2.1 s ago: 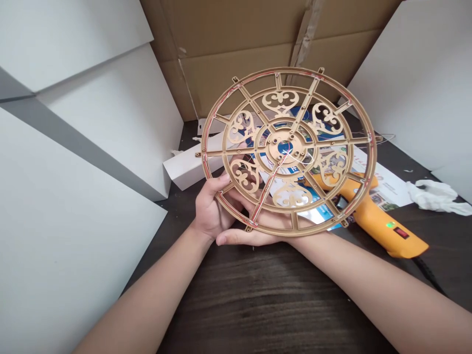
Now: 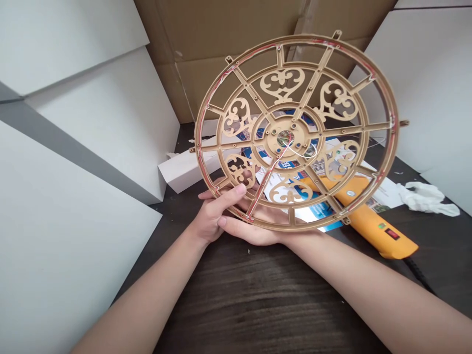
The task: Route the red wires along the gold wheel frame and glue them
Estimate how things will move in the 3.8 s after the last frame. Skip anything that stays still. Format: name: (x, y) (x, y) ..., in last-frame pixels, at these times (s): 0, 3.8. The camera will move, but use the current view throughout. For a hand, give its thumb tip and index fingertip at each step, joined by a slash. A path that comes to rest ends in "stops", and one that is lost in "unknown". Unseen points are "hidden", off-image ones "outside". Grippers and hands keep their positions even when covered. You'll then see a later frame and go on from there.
left hand: (245, 184)/(253, 171) (230, 180)/(250, 160)

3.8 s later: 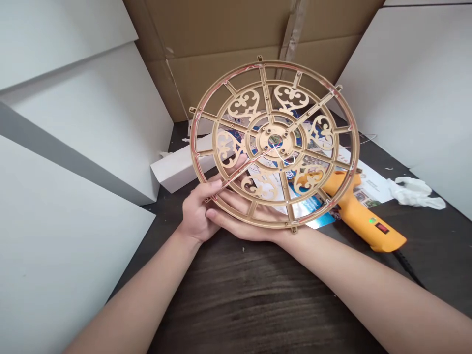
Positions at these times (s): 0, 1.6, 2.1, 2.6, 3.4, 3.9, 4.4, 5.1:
gold wheel frame with red wires: (275, 142) (279, 161) (269, 143) (271, 138) (259, 119) (254, 113) (261, 119) (264, 143)
left hand: (221, 178)/(241, 158) (185, 157)/(234, 158) (200, 157)/(234, 151) (227, 170)/(236, 154) (233, 188)/(250, 184) (236, 184)/(248, 186) (238, 184)/(248, 184) (235, 180)/(244, 185)

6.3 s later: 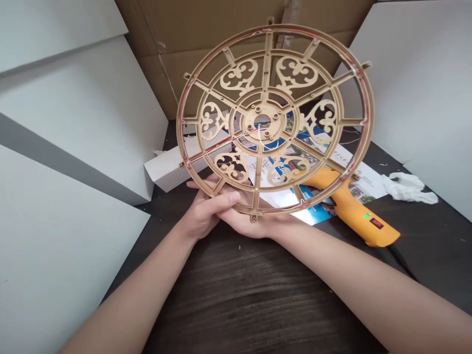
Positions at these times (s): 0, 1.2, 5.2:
gold wheel frame with red wires: (263, 122) (272, 135) (270, 154)
left hand: (239, 193)/(246, 166) (234, 195)/(240, 169) (215, 173)/(230, 174)

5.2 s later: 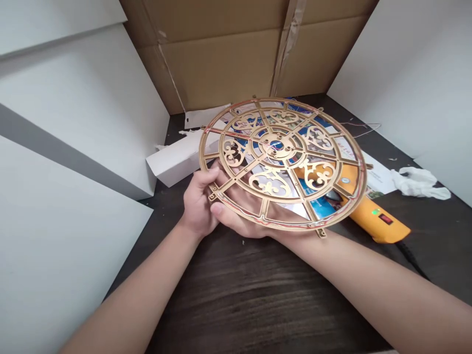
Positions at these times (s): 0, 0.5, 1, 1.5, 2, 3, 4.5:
gold wheel frame with red wires: (277, 146) (281, 143) (287, 134) (289, 147) (288, 141) (282, 143) (279, 151)
left hand: (219, 166)/(234, 168) (222, 170)/(229, 187) (230, 170)/(234, 182) (230, 166)/(239, 165) (221, 164)/(233, 162) (211, 154)/(242, 154) (224, 161)/(240, 151)

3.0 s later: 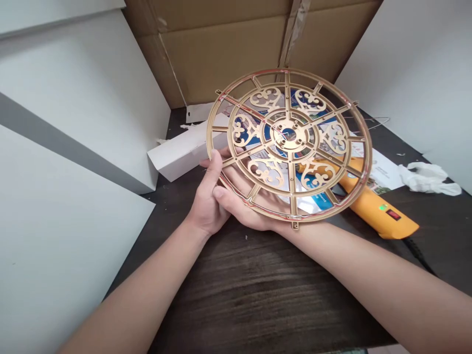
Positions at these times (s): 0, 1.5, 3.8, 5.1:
gold wheel frame with red wires: (289, 135) (286, 142) (285, 135) (284, 126)
left hand: (215, 146)/(246, 146) (229, 153)/(245, 143) (224, 166)/(221, 178) (225, 165)/(223, 174)
right hand: (212, 196)/(209, 172) (211, 209)/(206, 173) (214, 192)/(196, 161) (215, 191)/(200, 179)

